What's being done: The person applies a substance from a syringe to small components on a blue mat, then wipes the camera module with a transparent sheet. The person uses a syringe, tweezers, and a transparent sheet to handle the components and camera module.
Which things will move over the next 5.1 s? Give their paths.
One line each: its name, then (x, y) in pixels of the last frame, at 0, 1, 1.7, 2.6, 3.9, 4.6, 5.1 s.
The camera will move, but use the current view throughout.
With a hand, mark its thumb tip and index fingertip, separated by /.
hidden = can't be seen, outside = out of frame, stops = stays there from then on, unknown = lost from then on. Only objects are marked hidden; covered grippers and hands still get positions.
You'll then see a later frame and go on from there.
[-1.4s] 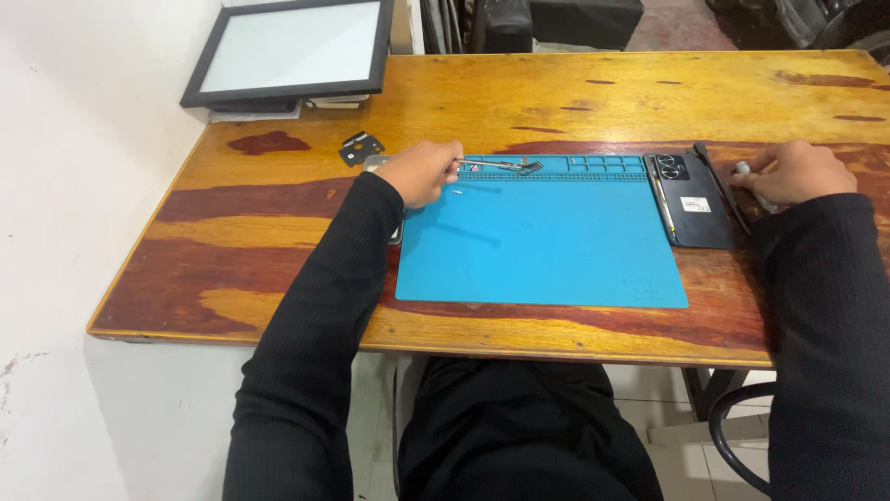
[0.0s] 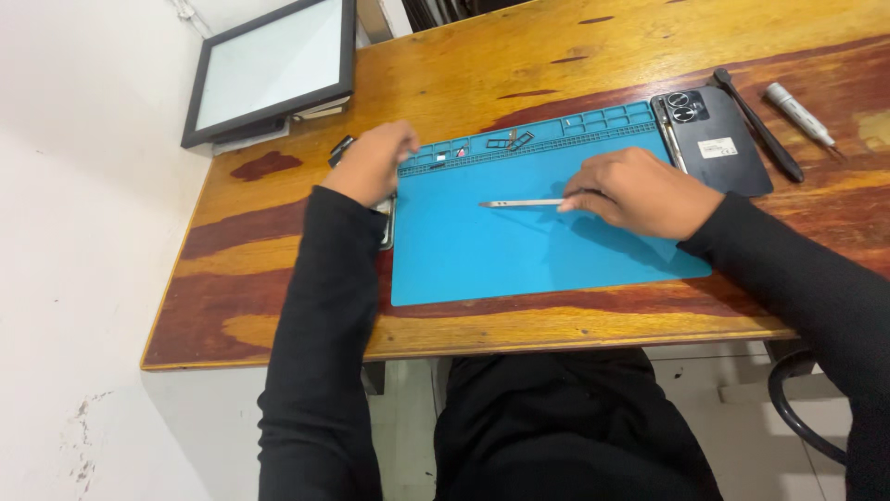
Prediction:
metal tweezers: (537, 203) (564, 165) (520, 157) (457, 169) (423, 177) (504, 167) (667, 124)
left hand: (393, 168)/(409, 150) (420, 168)/(410, 152) (413, 159)/(409, 147) (418, 155)/(409, 142) (423, 154)/(411, 143) stops
right hand: (566, 210)/(571, 194) (581, 163)/(559, 155) (544, 158)/(511, 152) (477, 169)/(447, 166) (443, 176)/(420, 174) (516, 168)/(519, 157) (702, 128)/(698, 119)

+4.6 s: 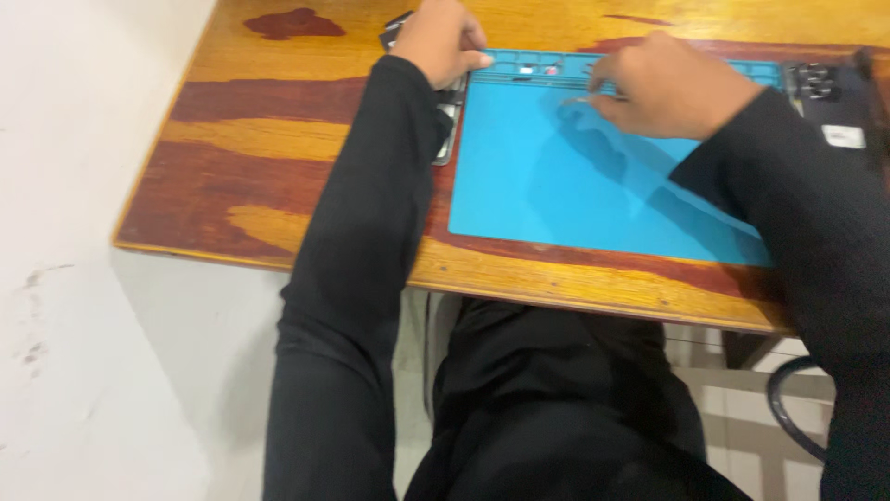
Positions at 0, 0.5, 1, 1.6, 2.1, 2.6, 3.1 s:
metal tweezers: (587, 100) (777, 97) (777, 101) (770, 103) (750, 101) (728, 99) (689, 95)
left hand: (492, 57)/(481, 41) (496, 51)/(484, 42) (481, 52)/(471, 49) (472, 53)/(465, 49) (476, 51)/(467, 47) (483, 49)/(475, 44) (488, 45)/(466, 46)
right hand: (603, 104)/(607, 93) (816, 110)/(812, 99) (820, 108)/(808, 98) (795, 101)/(789, 103) unknown

